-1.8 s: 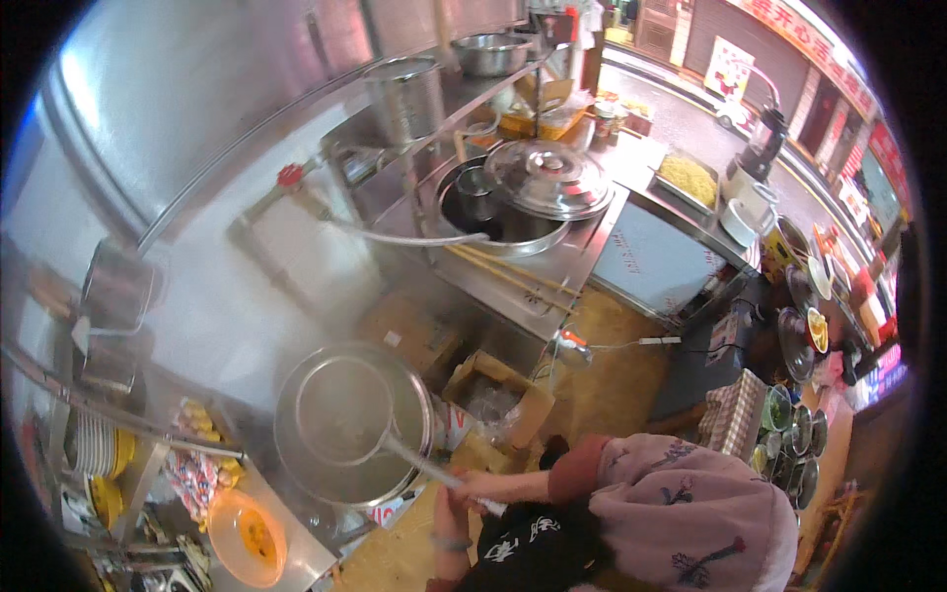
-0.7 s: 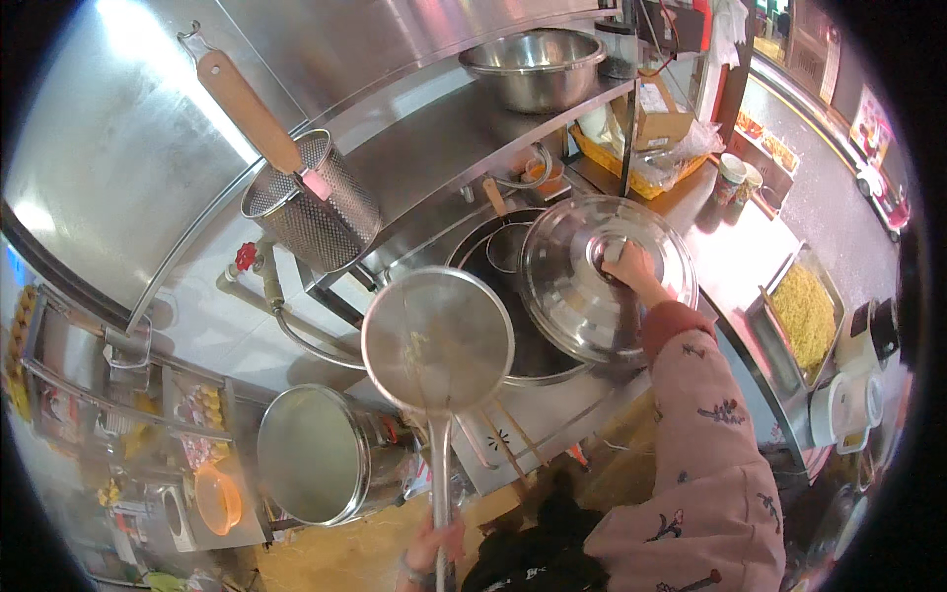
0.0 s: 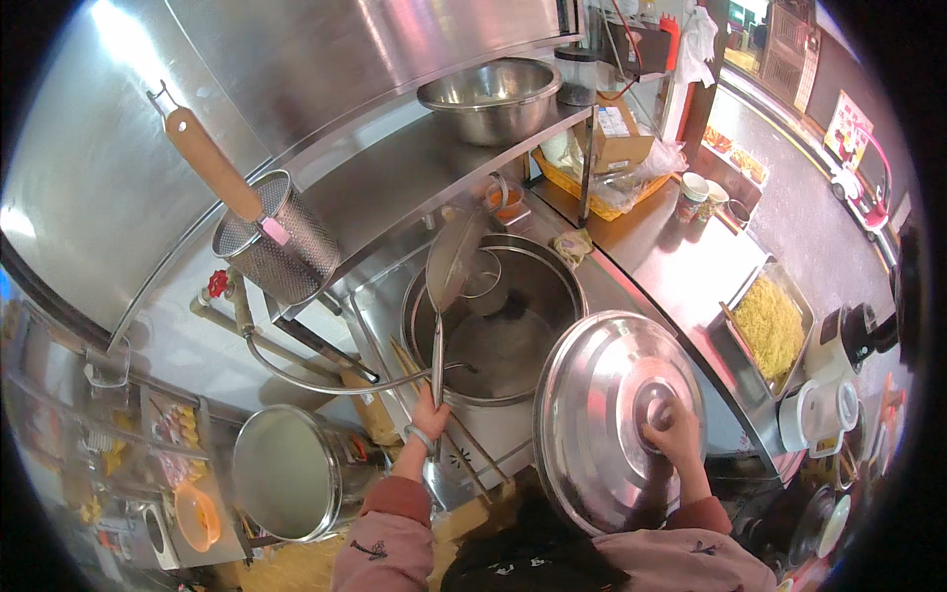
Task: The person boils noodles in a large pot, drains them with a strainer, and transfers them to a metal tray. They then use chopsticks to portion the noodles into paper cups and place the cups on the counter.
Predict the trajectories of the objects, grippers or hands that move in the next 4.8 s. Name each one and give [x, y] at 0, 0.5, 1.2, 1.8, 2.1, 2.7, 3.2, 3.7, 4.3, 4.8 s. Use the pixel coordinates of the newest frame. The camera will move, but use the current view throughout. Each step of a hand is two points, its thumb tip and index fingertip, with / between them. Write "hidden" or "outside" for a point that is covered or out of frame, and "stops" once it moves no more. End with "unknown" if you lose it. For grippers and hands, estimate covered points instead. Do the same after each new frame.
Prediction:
large steel pot lid: [620, 422] [623, 435] [607, 410] [568, 416] [527, 467] [291, 497] [286, 472] stops
long-handled mesh skimmer: [451, 266] [481, 267] [428, 316] [385, 303] [399, 297] stops
left hand: [446, 402]/[436, 388] [442, 398]/[430, 379] [446, 453]/[423, 443] [450, 376]/[413, 362] [441, 440]/[430, 427] outside outside outside outside [354, 582]/[356, 582]
right hand: [646, 427]/[663, 410] [650, 440]/[669, 420] [638, 407]/[652, 391] [600, 414]/[617, 378] [569, 482]/[586, 441] [295, 494]/[296, 467] [281, 473]/[284, 446] [363, 536]/[367, 535] [384, 494]/[382, 497] [389, 513]/[388, 516]

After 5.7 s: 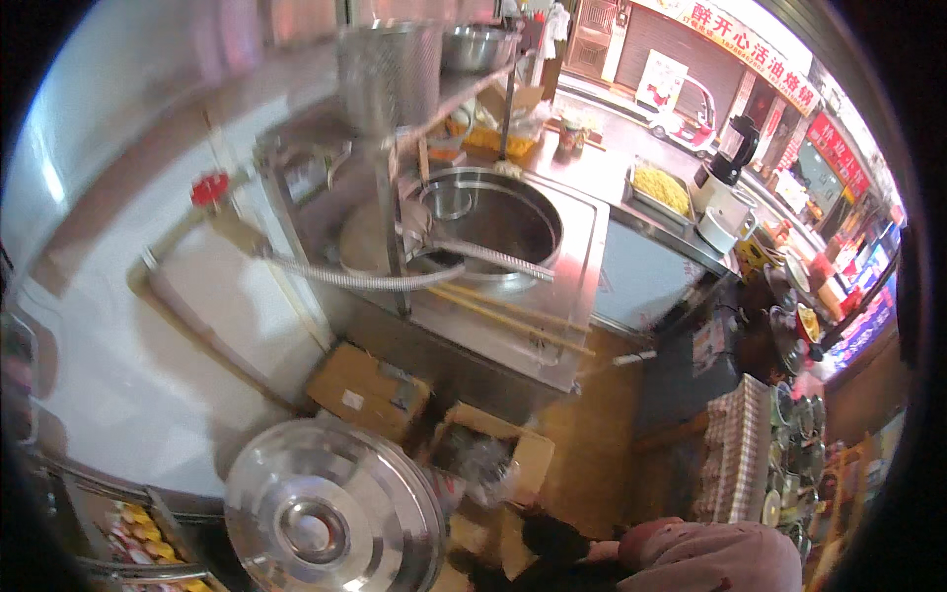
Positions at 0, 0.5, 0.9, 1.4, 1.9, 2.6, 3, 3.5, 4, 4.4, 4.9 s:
clear plastic cup of oil: [430, 152] [430, 152] [430, 152] [430, 152] [399, 181] [631, 165] [670, 170] [679, 164] [666, 159] [675, 155] [690, 159]
left hand: [417, 530]/[412, 527] [553, 475]/[548, 466] [596, 278]/[590, 274] [464, 177]/[451, 181] [388, 179]/[386, 181] [620, 175]/[606, 166] [660, 175]/[651, 168] [627, 170]/[624, 169] [611, 170]/[609, 168] stops
right hand: [569, 559]/[568, 554] [634, 448]/[634, 446] [674, 362]/[669, 361] [663, 286]/[659, 285] [648, 259]/[642, 259] [654, 180]/[644, 187] [678, 181]/[672, 186] [690, 171]/[687, 173] [677, 163]/[675, 168] [685, 158]/[685, 162] [699, 161]/[699, 165]

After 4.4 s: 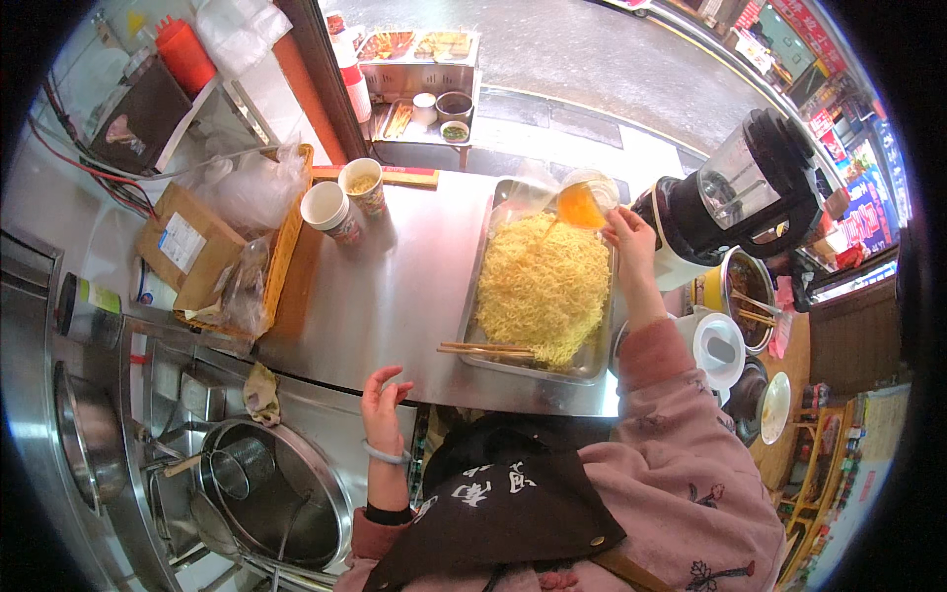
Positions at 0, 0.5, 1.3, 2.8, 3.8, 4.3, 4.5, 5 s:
clear plastic cup of oil: [586, 201] [623, 204] [662, 215] [655, 247] [613, 198] [633, 267] [576, 291] [356, 400]
left hand: [393, 385]/[393, 369] [396, 381]/[397, 367] [406, 379]/[409, 365] [406, 376]/[409, 362] [397, 383]/[400, 369] [426, 376]/[434, 363] [461, 368]/[467, 354] [347, 399]/[353, 380]
right hand: [609, 212]/[611, 208] [644, 216]/[646, 213] [684, 235]/[685, 228] [679, 266]/[675, 260] [629, 208]/[635, 209] [657, 285]/[645, 285] [607, 306]/[591, 309] [418, 355]/[411, 359]

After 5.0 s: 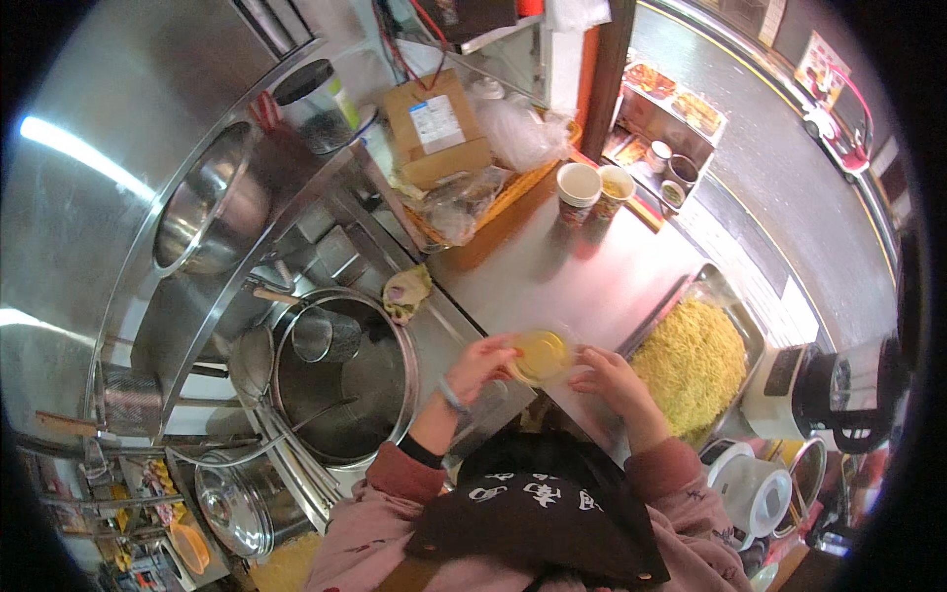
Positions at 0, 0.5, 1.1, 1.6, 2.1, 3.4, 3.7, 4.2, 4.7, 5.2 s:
clear plastic cup of oil: [540, 354] [329, 257] hidden hidden hidden hidden [372, 242] stops
wooden chopstick: [621, 367] [621, 367] [614, 384] [663, 409] [768, 364] [746, 375] [742, 381] [748, 387] [740, 388] [742, 394]
wooden chopstick: [622, 388] [622, 388] [609, 388] [660, 415] [761, 378] [741, 387] [737, 392] [744, 396] [737, 398] [738, 403]
left hand: [509, 348]/[519, 337] [318, 257]/[323, 254] [512, 321]/[510, 305] [603, 340]/[603, 336] [603, 370]/[602, 366] [596, 361]/[597, 356] stops
right hand: [593, 353]/[577, 352] [625, 414]/[616, 410] [617, 410]/[630, 394] [628, 400]/[638, 392] [783, 395]/[773, 396] [764, 396]/[764, 390] [760, 396]/[763, 388] [776, 404]/[776, 397] [763, 401]/[764, 394] [768, 407]/[770, 402]

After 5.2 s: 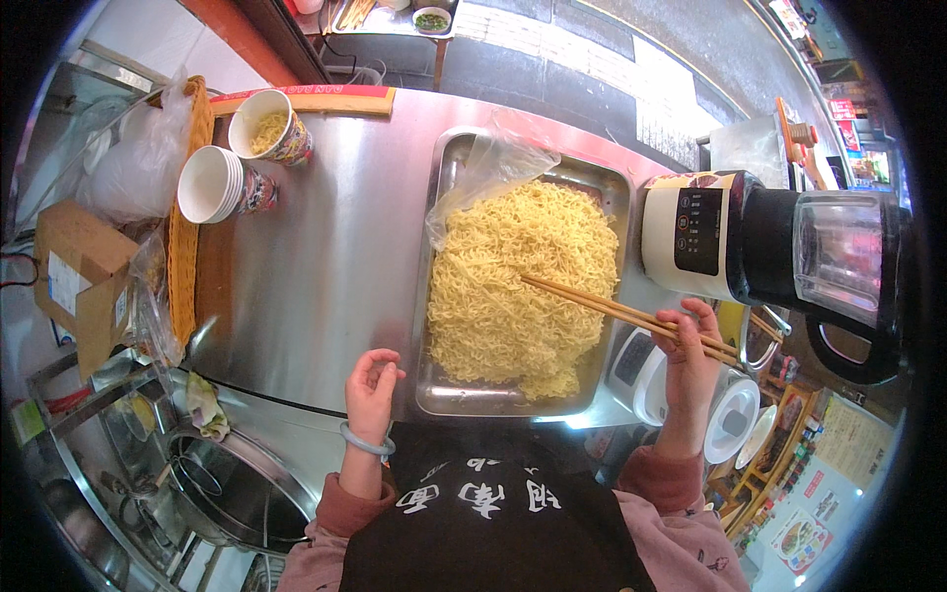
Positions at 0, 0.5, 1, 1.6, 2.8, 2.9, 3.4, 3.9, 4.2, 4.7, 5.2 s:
wooden chopstick: [630, 314] [618, 310] [631, 306] [672, 226] [643, 307] [642, 325] [637, 348] [652, 350] [651, 363] [662, 384] [666, 379]
wooden chopstick: [630, 320] [618, 319] [631, 310] [663, 232] [643, 312] [642, 330] [636, 354] [651, 355] [649, 367] [660, 391] [662, 384]
left hand: [394, 366]/[395, 357] [393, 368]/[394, 359] [393, 369]/[394, 361] [379, 372]/[381, 365] [439, 318]/[436, 312] [473, 297]/[472, 289] [506, 279]/[507, 274] [506, 271]/[505, 261] [555, 213]/[548, 209] [606, 43]/[600, 17] [482, 150]/[481, 150]
right hand: [684, 320]/[684, 302] [667, 317]/[670, 300] [702, 319]/[694, 302] [712, 283]/[705, 272] [695, 342]/[692, 327] [690, 360]/[685, 347] [685, 382]/[678, 369] [697, 385]/[691, 371] [688, 396]/[685, 384] [681, 409]/[676, 396] [681, 410]/[685, 393]

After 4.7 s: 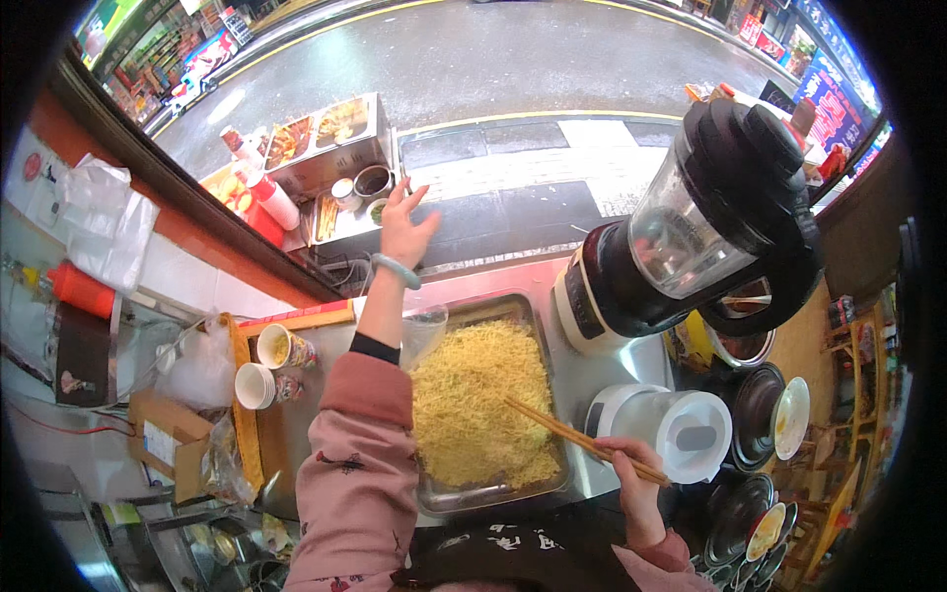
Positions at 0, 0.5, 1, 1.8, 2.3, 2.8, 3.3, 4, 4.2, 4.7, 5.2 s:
wooden chopstick: [586, 440] [572, 435] [523, 433] [553, 426] [505, 462] [514, 471] [396, 470] [419, 462] [392, 494] [397, 477] [418, 489]
wooden chopstick: [586, 445] [570, 440] [521, 439] [552, 431] [510, 463] [525, 472] [581, 456] [543, 430] [565, 447] [542, 385] [552, 449]
clear plastic glove: [423, 330] [408, 347] [376, 406] [272, 390] stops
left hand: [438, 218]/[429, 199] [390, 335]/[391, 334] [365, 430]/[364, 428] [234, 415]/[233, 412] [485, 479]/[508, 478] [522, 489]/[532, 486] [386, 499]/[386, 485] [402, 487]/[407, 475] [367, 520]/[367, 516] [383, 503]/[383, 502] [405, 510]/[409, 506]
right hand: [615, 452]/[607, 443] [601, 454]/[596, 440] [563, 447]/[554, 438] [596, 440]/[586, 429] [513, 472]/[504, 455] [530, 475]/[533, 463] [603, 476]/[603, 473] [550, 443]/[548, 436] [600, 460]/[597, 456] [541, 415]/[539, 412] [574, 462]/[569, 454]

